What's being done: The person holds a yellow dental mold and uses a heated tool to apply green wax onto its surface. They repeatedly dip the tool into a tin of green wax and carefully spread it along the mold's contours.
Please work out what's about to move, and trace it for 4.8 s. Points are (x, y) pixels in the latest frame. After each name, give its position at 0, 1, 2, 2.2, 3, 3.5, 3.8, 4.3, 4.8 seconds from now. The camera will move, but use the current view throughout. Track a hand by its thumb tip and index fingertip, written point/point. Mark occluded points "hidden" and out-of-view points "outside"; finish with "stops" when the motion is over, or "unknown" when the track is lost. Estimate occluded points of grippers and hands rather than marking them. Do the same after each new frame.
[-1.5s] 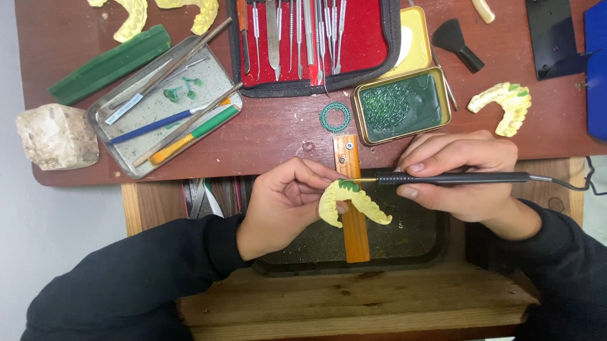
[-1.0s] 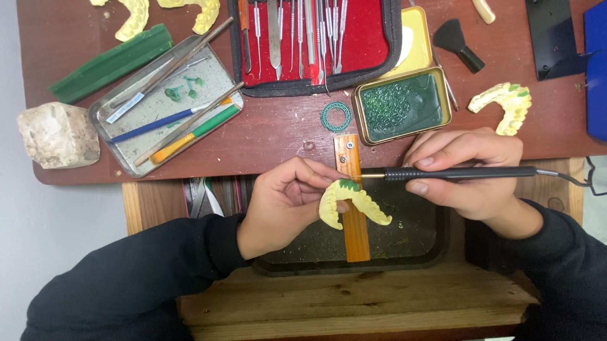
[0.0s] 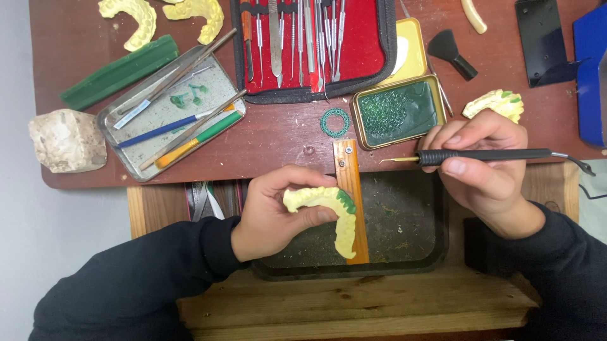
yellow dental mold: (334, 203) (315, 187) (348, 212) (351, 210) (333, 205) (349, 212) (352, 212) (336, 202) (320, 189)
black electric wax pen: (474, 155) (474, 136) (468, 135) stops
small green wax teeth piece: (346, 202) (333, 180) (331, 216) (330, 219) (331, 204) (328, 212) (329, 215) (320, 192) (317, 170)
left hand: (333, 217)/(330, 184) (326, 193)/(334, 148) (335, 230)/(329, 210) (335, 230)/(328, 213) (333, 225)/(327, 190) (332, 227)/(322, 205) (330, 226)/(322, 207) (318, 210)/(323, 185) (314, 191)/(316, 163)
right hand: (446, 165)/(455, 146) (425, 129)/(441, 119) (417, 126)/(434, 119) stops

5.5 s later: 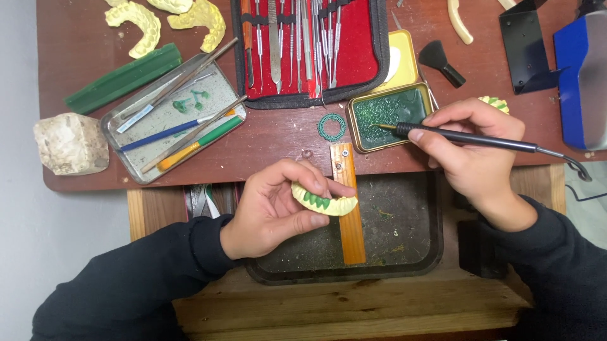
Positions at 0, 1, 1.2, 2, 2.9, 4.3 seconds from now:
black electric wax pen: (460, 136) (458, 137) (459, 137) (471, 166) (431, 186) (429, 186)
small green wax teeth piece: (317, 200) (323, 190) (324, 187) (320, 189) (325, 196) (326, 197)
left hand: (325, 222)/(317, 195) (322, 209)/(328, 180) (321, 204)/(327, 178) (318, 205)/(319, 181) (326, 215)/(321, 187) (327, 217)/(321, 190)
right hand: (412, 127)/(428, 125) (410, 127)/(425, 124) (411, 128)/(427, 126) (428, 167)/(449, 152) (402, 211)/(412, 185) (398, 211)/(408, 186)

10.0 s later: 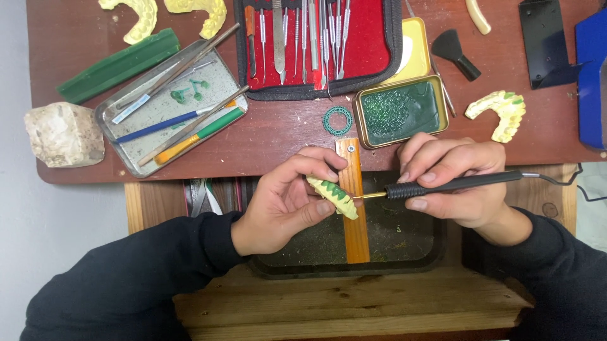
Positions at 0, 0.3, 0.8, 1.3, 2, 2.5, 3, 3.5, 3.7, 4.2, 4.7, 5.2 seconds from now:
yellow dental mold: (334, 197) (334, 197) (334, 198) (354, 216) (372, 235) (370, 238) (369, 241) (369, 246) (368, 248) (363, 247) stops
black electric wax pen: (443, 185) (443, 185) (449, 182) (488, 159) (439, 210) (436, 213) (430, 219) (432, 219) (430, 219) (425, 214) (420, 214) (421, 216)
small green wax teeth piece: (334, 189) (334, 190) (334, 191) (334, 218) (350, 237) (352, 239) (350, 242) (350, 250) (349, 251) (342, 250) stops
left hand: (331, 206)/(331, 179) (330, 205)/(332, 179) (331, 207)/(334, 182) (337, 232)/(330, 207) (346, 242)/(347, 227) (347, 243)/(346, 231) (349, 249)/(345, 237) (347, 257)/(345, 244) (347, 257)/(344, 249) (337, 244)/(342, 242) (338, 246)/(333, 247) (337, 245)/(333, 245)
right hand: (411, 209)/(426, 186) (409, 208)/(425, 186) (418, 203)/(433, 181) (462, 175)/(463, 155) (393, 241)/(410, 219) (389, 247)/(407, 226) (384, 252)/(400, 233) (387, 254)/(404, 234) (385, 257)/(402, 236) (382, 255)/(397, 228) (376, 257)/(389, 226) (375, 256)/(391, 227)

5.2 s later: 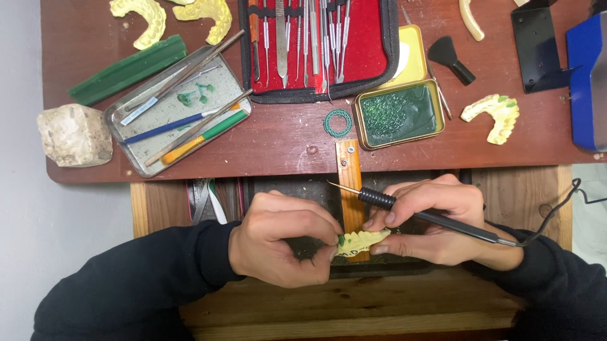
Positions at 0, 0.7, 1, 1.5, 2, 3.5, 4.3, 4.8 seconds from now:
yellow dental mold: (359, 242) (359, 242) (358, 242) (357, 244) (366, 246) (333, 205) (322, 183) (337, 180)
black electric wax pen: (417, 212) (416, 212) (415, 212) (415, 214) (432, 209) (495, 153) (472, 130) (467, 129)
small green wax teeth piece: (340, 241) (339, 239) (338, 240) (339, 237) (334, 218) (295, 136) stops
left hand: (337, 241)/(333, 240) (335, 241)/(331, 240) (335, 241)/(331, 241) (333, 239)/(330, 238) (335, 231)/(329, 214) (348, 239)/(325, 178) (323, 209)/(328, 152) (336, 226)/(339, 153)
right hand: (374, 252)/(389, 224) (373, 252)/(388, 224) (373, 252)/(388, 224) (372, 258)/(388, 229) (389, 253)/(406, 219) (474, 154)/(472, 125) (423, 122)/(439, 117) (418, 120)/(433, 115)

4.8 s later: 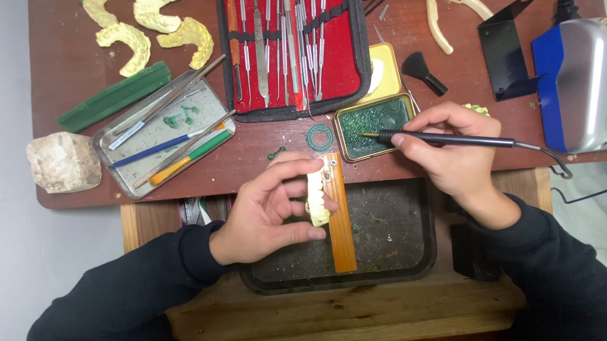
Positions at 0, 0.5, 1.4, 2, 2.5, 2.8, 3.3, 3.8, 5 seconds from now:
yellow dental mold: (317, 194) (319, 192) (317, 199) (318, 208) (320, 204) (320, 204) (317, 202) (317, 202) (315, 207)
black electric wax pen: (440, 139) (439, 139) (439, 137) (439, 138) (439, 138) (439, 138) (438, 138) (439, 138) (459, 161)
left hand: (318, 239)/(317, 169) (324, 230)/(315, 164) (324, 234)/(315, 175) (323, 239)/(316, 188) (323, 227)/(318, 183) (324, 227)/(317, 182) (320, 225)/(314, 178) (321, 223)/(318, 182) (319, 225)/(310, 195)
right hand: (395, 132)/(408, 127) (393, 132)/(406, 128) (393, 130)/(406, 128) (394, 130)/(407, 128) (395, 129)/(407, 127) (394, 130)/(407, 130) (394, 130)/(407, 128) (393, 130)/(407, 128) (416, 154)/(434, 144)

